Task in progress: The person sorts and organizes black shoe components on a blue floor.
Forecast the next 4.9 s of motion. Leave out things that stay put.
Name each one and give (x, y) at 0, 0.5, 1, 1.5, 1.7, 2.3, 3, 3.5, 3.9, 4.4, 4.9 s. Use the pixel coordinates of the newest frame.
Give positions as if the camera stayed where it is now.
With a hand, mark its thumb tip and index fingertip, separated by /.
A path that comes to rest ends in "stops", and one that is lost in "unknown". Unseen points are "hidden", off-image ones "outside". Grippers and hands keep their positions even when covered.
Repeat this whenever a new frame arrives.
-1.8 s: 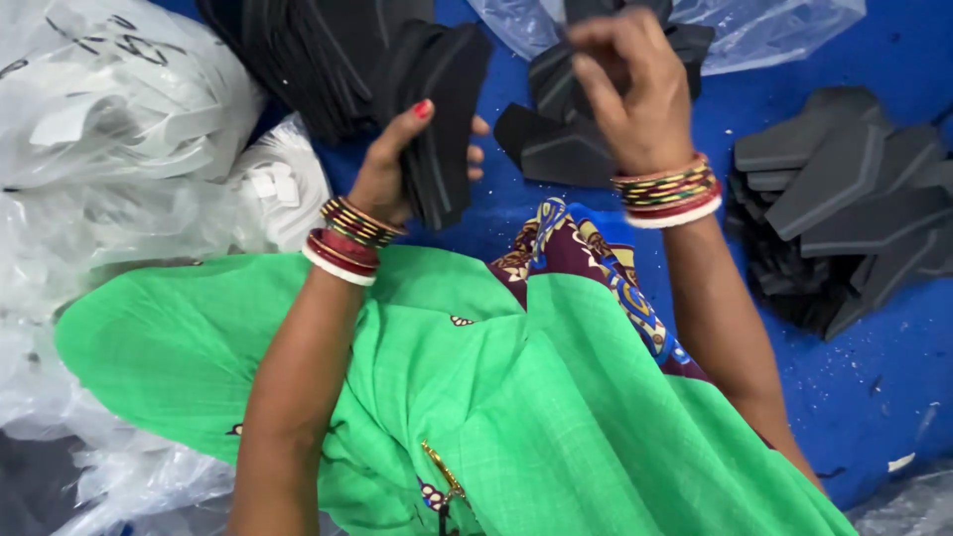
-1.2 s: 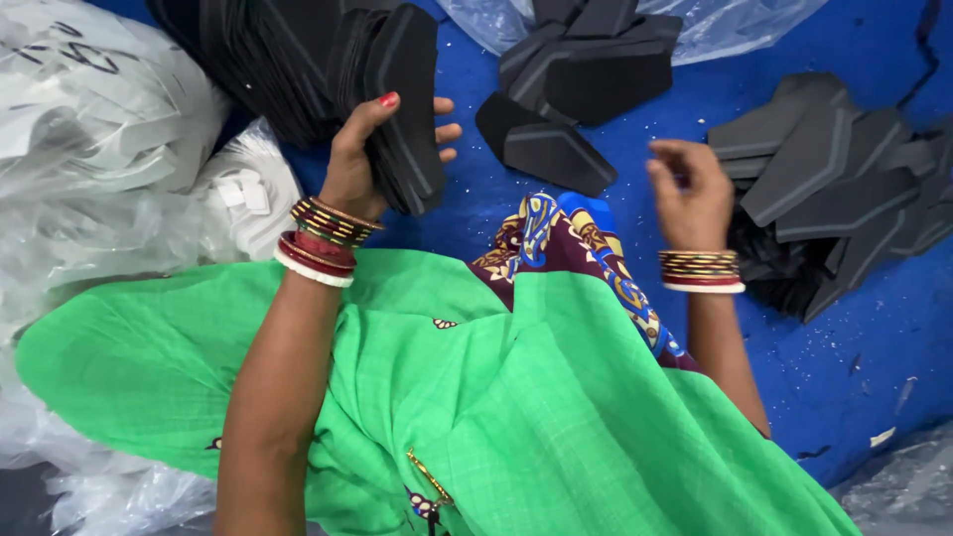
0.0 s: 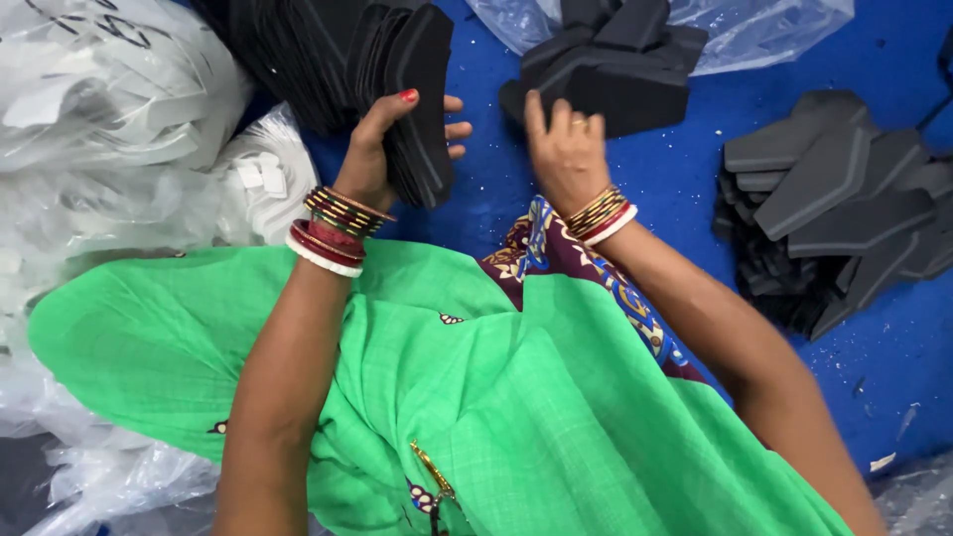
stack of black shoe pieces: (414, 104) (403, 98) (414, 109) (459, 69) (533, 78) (398, 39) (354, 67) (371, 73) (373, 73) (376, 76) (395, 74)
black shoe piece: (524, 104) (849, 131) hidden hidden hidden hidden hidden hidden hidden hidden hidden
black shoe piece: (625, 98) (625, 98) (602, 90) hidden hidden hidden hidden hidden hidden hidden hidden
black shoe piece: hidden hidden hidden (543, 87) (543, 87) (543, 87) (565, 77) (571, 78) (568, 83) (847, 124) (875, 130)
left hand: (406, 88)/(452, 101) (396, 89)/(446, 102) (412, 93)/(439, 92) (483, 113)/(443, 19) (533, 131)/(545, 30) (446, 61)/outside (367, 78)/(394, 87) (380, 81)/(401, 85) (386, 87)/(406, 95) (390, 88)/(409, 91) (407, 81)/(438, 91)
right hand: (549, 129)/(539, 87) (855, 177)/(910, 127) (616, 128)/(609, 98) (686, 76)/(701, 51) (338, 258)/(335, 239) (417, 267)/(412, 257) (579, 81)/(583, 22) (599, 76)/(596, 49) (582, 86)/(590, 52) (847, 162)/(895, 142) (591, 76)/(638, 81)

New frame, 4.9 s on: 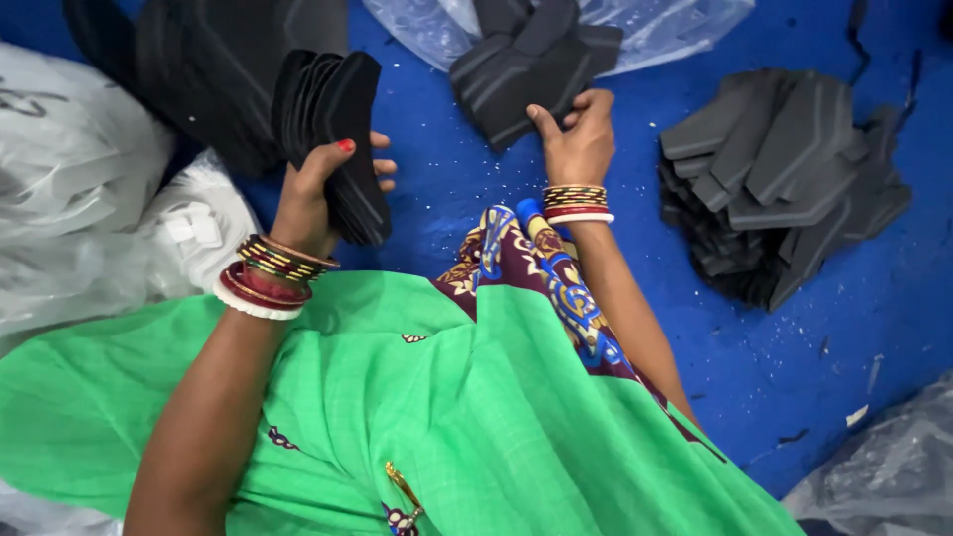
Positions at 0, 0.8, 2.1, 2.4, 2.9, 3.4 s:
stack of black shoe pieces: (334, 134) (342, 140) (345, 150) stops
black shoe piece: (539, 95) (791, 164) stops
black shoe piece: hidden (534, 97) (538, 87) (610, 70) hidden hidden
black shoe piece: hidden hidden (494, 88) (494, 88) (491, 108) hidden
black shoe piece: hidden hidden hidden hidden (572, 59) (537, 86)
left hand: (345, 141)/(379, 143) (353, 148)/(384, 146) (356, 156)/(378, 150) (352, 158)/(374, 149) (350, 158)/(369, 148) (357, 158)/(375, 150)
right hand: (531, 107)/(576, 108) (559, 117)/(572, 68) (524, 85)/(580, 65) (616, 68)/(647, 51) (496, 112)/(478, 91) (554, 97)/(536, 55)

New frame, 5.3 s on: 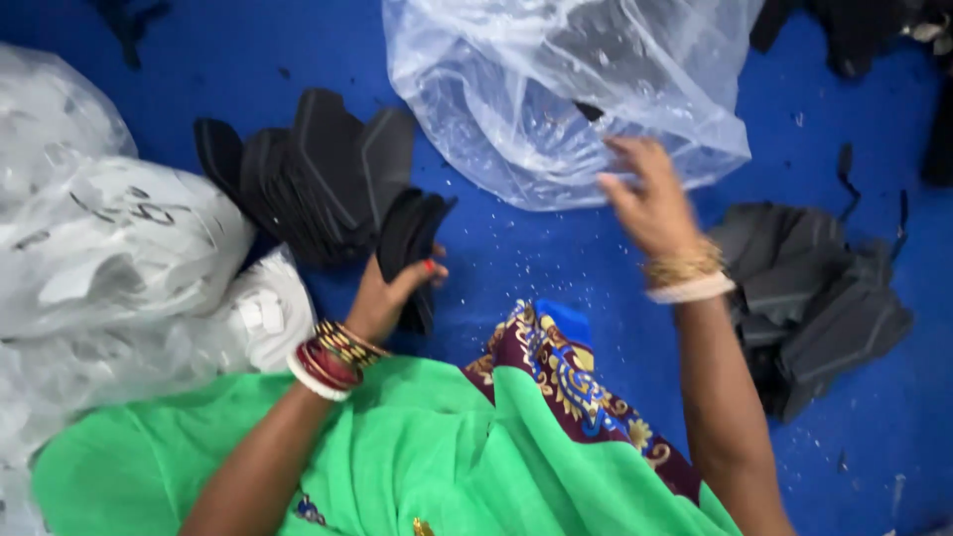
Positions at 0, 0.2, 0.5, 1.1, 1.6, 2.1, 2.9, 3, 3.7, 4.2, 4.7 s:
stack of black shoe pieces: (411, 246) (416, 247) (424, 241) (422, 257) (419, 275) (411, 249) (399, 271) (399, 272) (391, 239) (404, 242) (402, 256)
black shoe piece: hidden hidden hidden hidden hidden hidden (612, 221) (612, 221) (610, 209) (412, 246) (412, 260)
left hand: (429, 265)/(432, 238) (440, 269)/(427, 201) (441, 260)/(436, 210) (436, 280)/(439, 247) (433, 294)/(439, 262) (428, 266)/(433, 226) (416, 285)/(437, 260) (413, 284)/(434, 262) (401, 250)/(429, 243) (433, 265)/(439, 245) (375, 234)/(434, 243)
right hand: (614, 172)/(621, 139) (582, 36)/(599, 7) outside (562, 32)/outside outside outside (523, 252)/(526, 197) (578, 237)/(559, 196) (632, 212)/(644, 213) (486, 249)/(477, 224) (613, 221)/(631, 192)

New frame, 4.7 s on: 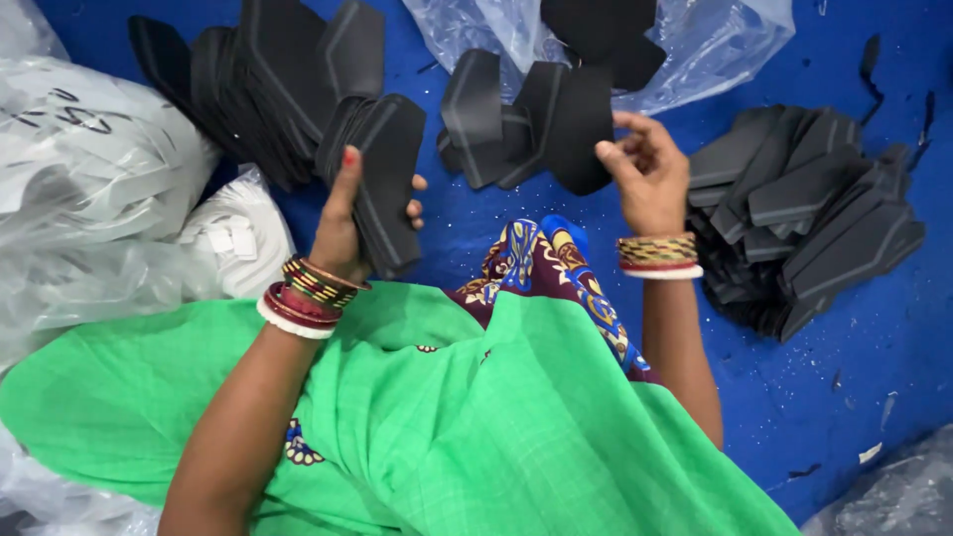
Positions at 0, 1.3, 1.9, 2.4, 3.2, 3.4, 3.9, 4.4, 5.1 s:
stack of black shoe pieces: (378, 179) (389, 178) (354, 170) (363, 169) (369, 166) (352, 160) (368, 162) (400, 160) (387, 168)
black shoe piece: (539, 107) (600, 123) hidden hidden hidden hidden hidden hidden hidden
black shoe piece: (472, 113) (472, 113) (464, 120) (456, 136) (381, 177) hidden hidden hidden hidden
black shoe piece: hidden hidden (559, 128) (559, 128) (570, 124) (647, 111) (836, 153) hidden hidden
black shoe piece: hidden hidden hidden hidden (492, 146) (492, 146) (556, 130) (629, 161) (810, 181)
left hand: (348, 152)/(413, 167) (361, 159)/(424, 169) (354, 162)/(395, 153) (335, 160)/(402, 155) (396, 179)/(408, 159) (384, 171)/(395, 152) (398, 178)/(407, 158) (429, 183)/(438, 167) (418, 185)/(421, 163)
right hand: (601, 149)/(622, 118) (625, 117)/(667, 68) (463, 163)/(474, 136) (482, 138)/(493, 113) (528, 145)/(544, 126) (665, 141)/(694, 127) (586, 127)/(585, 126) (648, 171)/(681, 129) (778, 186)/(793, 181)

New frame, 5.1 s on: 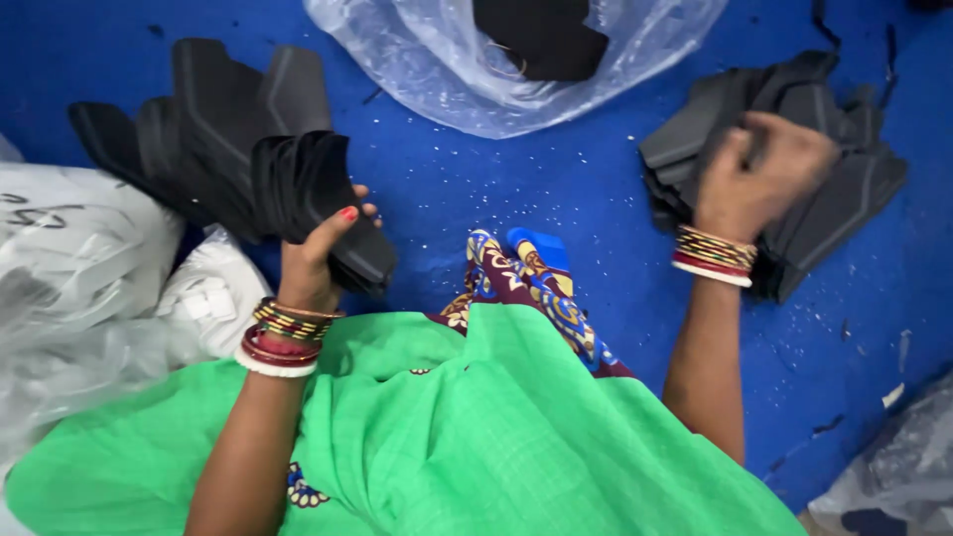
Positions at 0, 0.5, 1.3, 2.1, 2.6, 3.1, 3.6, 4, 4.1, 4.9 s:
black shoe piece: (529, 21) (533, 32) (787, 143) hidden hidden hidden hidden hidden hidden hidden
black shoe piece: (563, 54) (563, 54) (563, 54) (811, 154) (788, 153) stops
small bunch of black shoe pieces: hidden hidden (547, 18) (547, 18) (558, 46) (569, 74) (565, 123) (541, 135) (541, 141) (532, 136)
right hand: (723, 137)/(737, 129) (543, 67)/(569, 39) (805, 144)/(820, 123) (808, 178)/(883, 149) unknown

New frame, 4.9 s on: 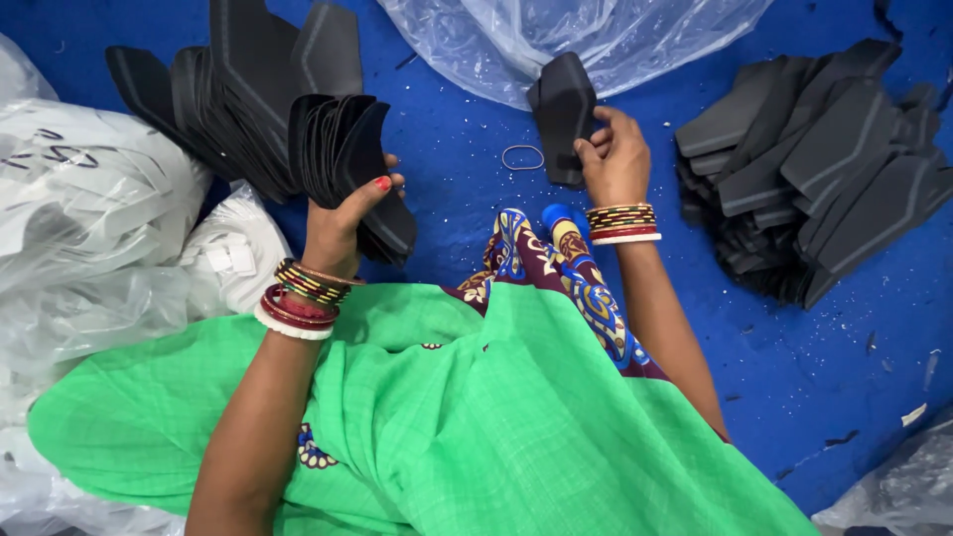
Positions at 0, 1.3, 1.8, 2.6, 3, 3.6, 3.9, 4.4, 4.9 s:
stack of black shoe pieces: (347, 167) (302, 118) (302, 118) hidden hidden hidden hidden hidden hidden
clear plastic bag: (569, 42) (569, 42) outside outside outside outside outside outside outside
small bunch of black shoe pieces: (564, 116) (315, 133) hidden hidden hidden hidden hidden hidden hidden
bundle of black shoe pieces: hidden hidden hidden hidden hidden outside outside outside (610, 33)
left hand: (384, 184)/(381, 155) (257, 130)/(118, 67) outside outside outside outside outside outside outside
right hand: (583, 142)/(600, 111) (298, 163)/(292, 144) outside outside outside outside outside outside (616, 65)/(610, 34)

